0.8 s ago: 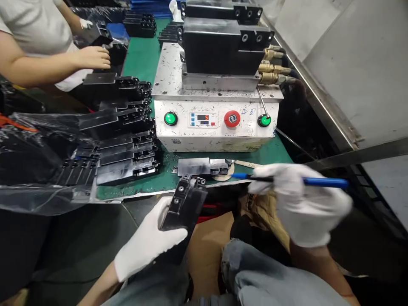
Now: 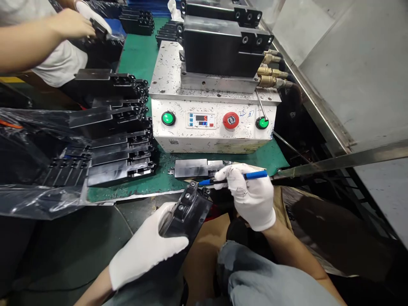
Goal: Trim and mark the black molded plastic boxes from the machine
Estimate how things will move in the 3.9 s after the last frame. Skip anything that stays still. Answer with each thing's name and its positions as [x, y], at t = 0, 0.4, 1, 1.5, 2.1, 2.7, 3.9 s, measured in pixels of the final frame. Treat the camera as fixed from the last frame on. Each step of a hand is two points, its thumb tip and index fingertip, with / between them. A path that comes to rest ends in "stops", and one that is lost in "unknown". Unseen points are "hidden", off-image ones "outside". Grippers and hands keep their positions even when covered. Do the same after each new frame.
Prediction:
black molded plastic box: [185, 228] [186, 225] [186, 221] [183, 215] [106, 162] [109, 166] [60, 182]
blue pen-shaped tool: [233, 178] [231, 180] [222, 194] [205, 201] [186, 232] [148, 250] [125, 248]
left hand: [186, 238]/[185, 209] [185, 236]/[186, 209] [186, 231]/[186, 206] [186, 224]/[185, 202] [107, 161]/[114, 156] [109, 160]/[114, 157] [81, 175]/[51, 176]
right hand: [226, 167]/[218, 180] [224, 169]/[214, 182] [214, 189]/[205, 195] [197, 195]/[192, 201] [185, 229]/[151, 236] [152, 245]/[132, 238] [136, 241]/[108, 246]

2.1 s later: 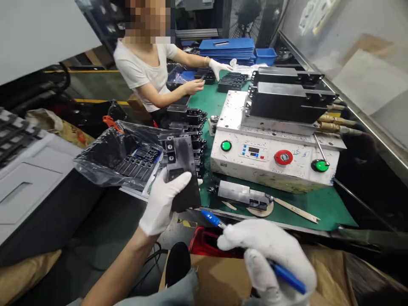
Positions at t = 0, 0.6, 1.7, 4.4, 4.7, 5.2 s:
black molded plastic box: [182, 173] [184, 174] [150, 177] [168, 107] [204, 94] [201, 99]
blue pen-shaped tool: [252, 251] [209, 255] [199, 243] [302, 228] [326, 252] hidden
left hand: [190, 173]/[186, 168] [188, 172]/[186, 170] [163, 176]/[152, 173] [175, 93]/[178, 99] [207, 98]/[205, 85] unknown
right hand: [247, 249]/[231, 241] [205, 253]/[194, 239] [197, 243]/[184, 237] [294, 220]/[280, 217] [309, 242]/[298, 236] unknown

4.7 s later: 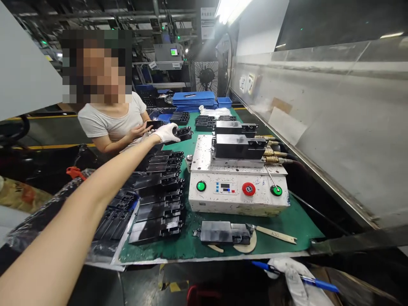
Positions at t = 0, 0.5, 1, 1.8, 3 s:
black molded plastic box: [178, 134] [176, 140] [172, 147] stops
black molded plastic box: [224, 232] [224, 232] [225, 235] [151, 230] [148, 224]
blue pen-shaped tool: [295, 277] hidden hidden outside outside

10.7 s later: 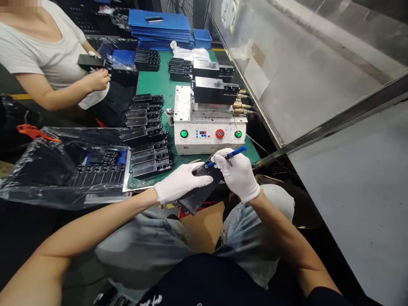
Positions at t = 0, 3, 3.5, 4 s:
blue pen-shaped tool: [226, 157] [256, 135] [248, 136] hidden
right hand: [215, 156]/[213, 159] [251, 135]/[249, 136] [247, 142]/[245, 142] [211, 100]/[211, 82]

